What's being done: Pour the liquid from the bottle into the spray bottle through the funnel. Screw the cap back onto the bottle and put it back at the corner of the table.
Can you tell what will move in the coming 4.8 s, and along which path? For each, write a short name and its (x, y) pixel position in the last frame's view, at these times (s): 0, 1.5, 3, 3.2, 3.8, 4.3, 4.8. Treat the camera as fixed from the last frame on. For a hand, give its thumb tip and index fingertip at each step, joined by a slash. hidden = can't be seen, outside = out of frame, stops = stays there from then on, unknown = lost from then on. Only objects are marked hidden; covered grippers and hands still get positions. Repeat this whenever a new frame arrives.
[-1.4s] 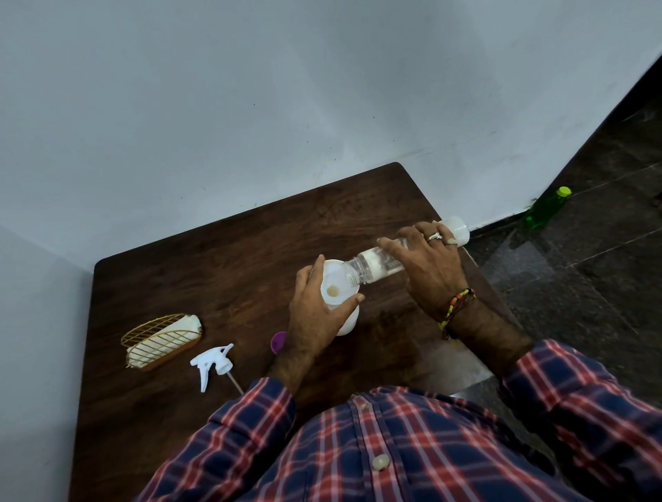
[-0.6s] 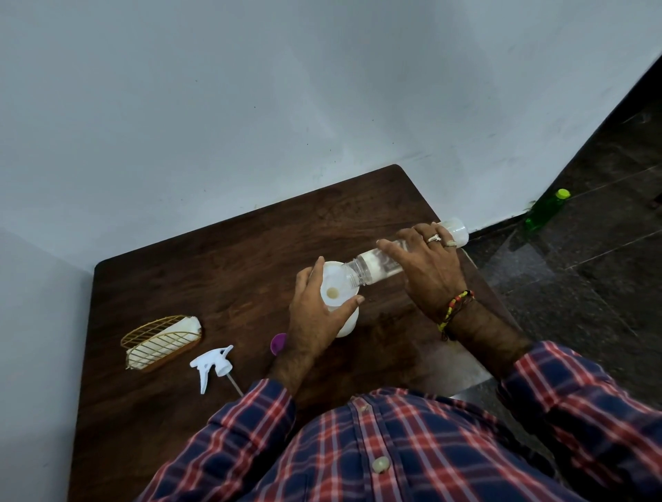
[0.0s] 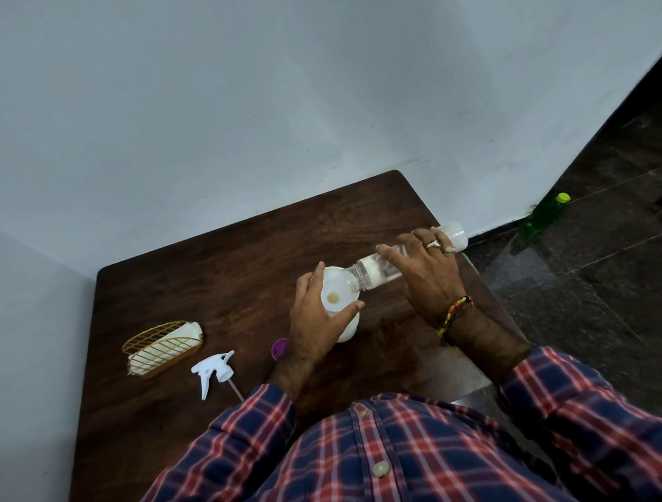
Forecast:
clear plastic bottle: (405, 258) (368, 314) (266, 355) (255, 353) (249, 352) (245, 350) (250, 353)
purple bottle cap: (280, 349) (280, 353) (206, 339) (189, 338) (180, 325) (177, 319) (189, 323)
left hand: (360, 301)/(319, 261) (295, 352)/(274, 333) (234, 334)/(208, 317) (210, 333)/(192, 319) (195, 321)/(185, 308) (188, 320)/(176, 301) (181, 322)/(192, 303)
right hand: (414, 272)/(387, 249) (346, 333)/(371, 297) (255, 376)/(259, 331) (244, 379)/(248, 330) (234, 368)/(233, 329) (228, 367)/(228, 325) (234, 369)/(234, 329)

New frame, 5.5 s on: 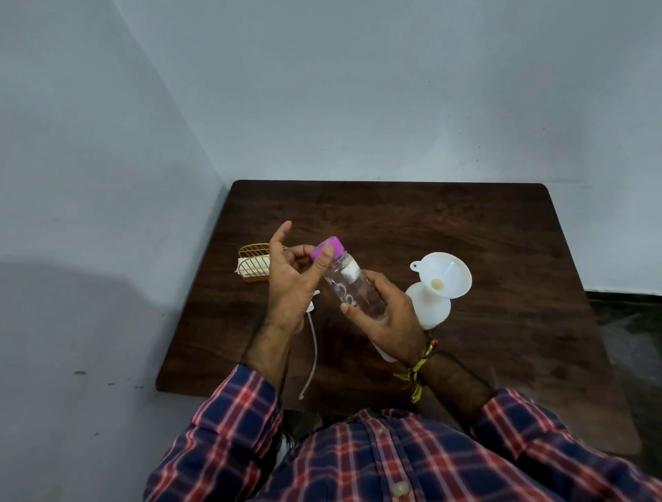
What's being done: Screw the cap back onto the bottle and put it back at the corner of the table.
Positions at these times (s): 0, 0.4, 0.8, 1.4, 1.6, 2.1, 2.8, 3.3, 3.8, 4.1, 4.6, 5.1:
clear plastic bottle: (359, 297) (357, 298) (351, 297) (353, 305) (354, 301) (347, 308) (346, 284) (309, 233) (281, 180) (286, 174) stops
purple bottle cap: (328, 249) (328, 252) (320, 255) (325, 255) (323, 252) (317, 254) (310, 244) (293, 198) (271, 151) (278, 147) stops
left hand: (332, 248)/(294, 223) (329, 250)/(293, 228) (319, 253)/(287, 231) (321, 262)/(295, 237) (306, 256)/(290, 244) (332, 261)/(314, 232) (334, 250)/(287, 209) (274, 293)/(233, 290) (279, 288)/(240, 294) (279, 289)/(238, 294) (281, 289)/(238, 294) (284, 292)/(245, 287)
right hand: (343, 303)/(354, 271) (341, 307)/(351, 275) (335, 307)/(346, 275) (344, 306)/(346, 281) (342, 302)/(347, 275) (341, 308)/(338, 282) (332, 292)/(335, 262) (297, 240)/(309, 216) (270, 186)/(286, 174) (275, 180)/(292, 169) (283, 193)/(308, 180) (317, 262)/(323, 252)

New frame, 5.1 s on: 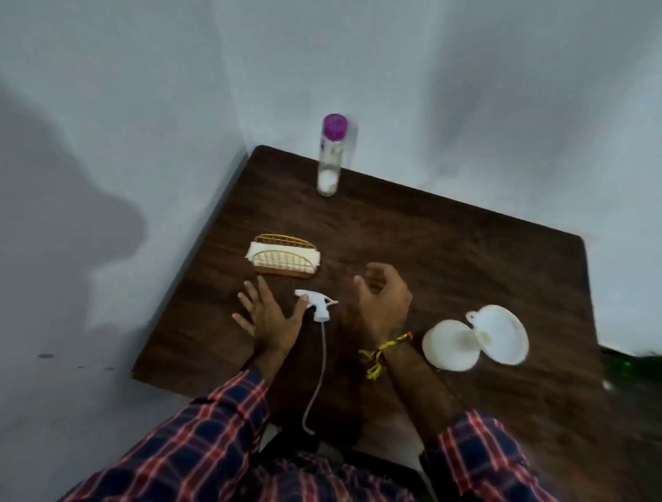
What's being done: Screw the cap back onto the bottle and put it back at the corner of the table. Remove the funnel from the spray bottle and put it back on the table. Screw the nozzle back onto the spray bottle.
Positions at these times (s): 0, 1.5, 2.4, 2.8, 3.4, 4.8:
white funnel: (499, 334) (510, 330) (424, 265) (392, 208) (381, 193) (387, 196)
left hand: (305, 296)/(259, 278) (474, 362)/(459, 323) (372, 295)/(359, 267) (355, 304)/(349, 261) (353, 304)/(350, 257) (285, 342)/(275, 318)
right hand: (357, 277)/(366, 266) (529, 326)/(526, 329) (441, 273)/(450, 270) (396, 220)/(402, 199) (386, 211)/(386, 203) (309, 312)/(332, 302)

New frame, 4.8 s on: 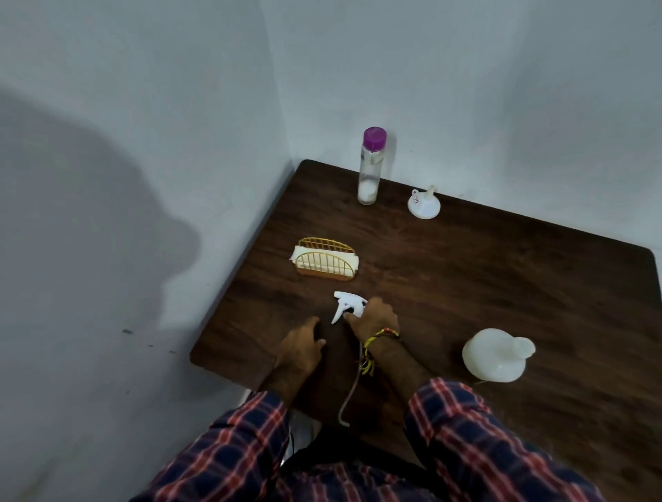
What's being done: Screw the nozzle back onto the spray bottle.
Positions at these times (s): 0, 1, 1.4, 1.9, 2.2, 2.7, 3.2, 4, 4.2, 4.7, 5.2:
white spray nozzle with tube: (350, 304) outside outside (605, 305) (515, 335) (512, 344) (510, 342) (502, 344) (516, 343) (510, 348) (509, 348)
left hand: (323, 341)/(314, 318) (513, 326)/(518, 315) (533, 334)/(541, 328) (528, 378)/(523, 341) (528, 367)/(522, 347) (529, 361)/(519, 340) (527, 365)/(516, 343) (522, 366)/(515, 344) (532, 367)/(523, 351) (537, 371)/(527, 353) (527, 371)/(519, 350)
right hand: (346, 312)/(368, 305) outside outside (626, 327)/(639, 297) (537, 354)/(536, 334) (526, 356)/(526, 339) (526, 355)/(524, 339) (521, 358)/(525, 342) (535, 355)/(527, 342) (515, 351)/(539, 361) (527, 371)/(530, 343)

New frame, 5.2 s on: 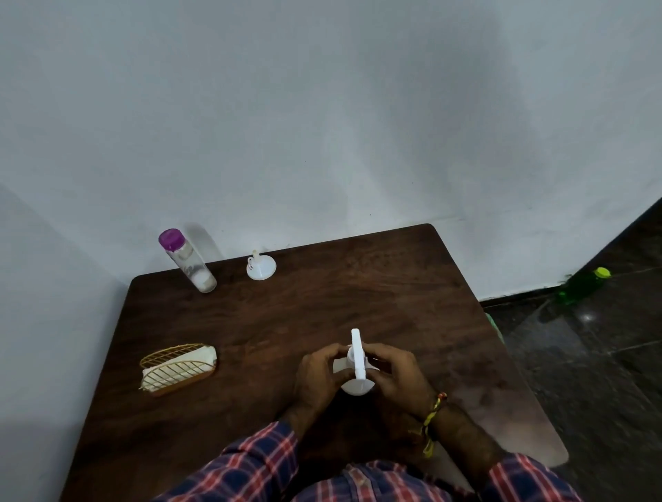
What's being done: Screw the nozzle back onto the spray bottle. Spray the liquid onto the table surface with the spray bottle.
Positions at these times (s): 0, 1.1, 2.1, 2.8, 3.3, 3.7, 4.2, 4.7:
white spray nozzle with tube: (358, 354) (353, 353) (352, 356) (353, 353) (352, 352) (357, 356) (338, 355) (330, 379)
white spray bottle: (357, 378) (357, 378) (357, 378) (357, 378) (356, 379) (358, 390) (393, 431) (396, 445)
left hand: (363, 369)/(356, 353) (357, 370)/(357, 355) (358, 375)/(354, 358) (359, 374)/(350, 351) (356, 380)/(347, 357) (332, 396)/(318, 371) (287, 433)/(269, 397) (281, 428)/(268, 395)
right hand: (361, 369)/(355, 344) (353, 367)/(356, 341) (351, 362)/(353, 352) (348, 368)/(352, 358) (342, 369)/(350, 354) (338, 360)/(333, 346) (317, 367)/(331, 360) (305, 399)/(313, 377)

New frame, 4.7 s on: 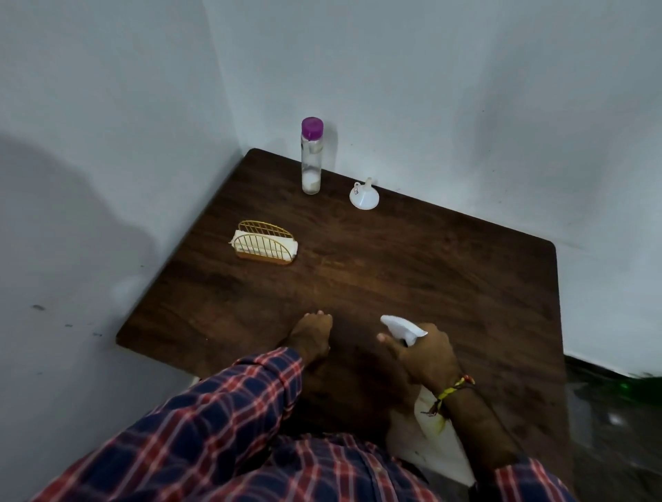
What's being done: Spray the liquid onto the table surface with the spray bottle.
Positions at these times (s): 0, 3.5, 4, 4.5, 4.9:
white spray nozzle with tube: (402, 329) (425, 330) (505, 293) (499, 209) (494, 197)
white spray bottle: (439, 417) (494, 409) (497, 369) (487, 242) (473, 227)
right hand: (376, 333)/(383, 319) (416, 331)/(418, 319) (484, 295)/(497, 296) (483, 221)/(492, 216) (472, 203)/(491, 205)

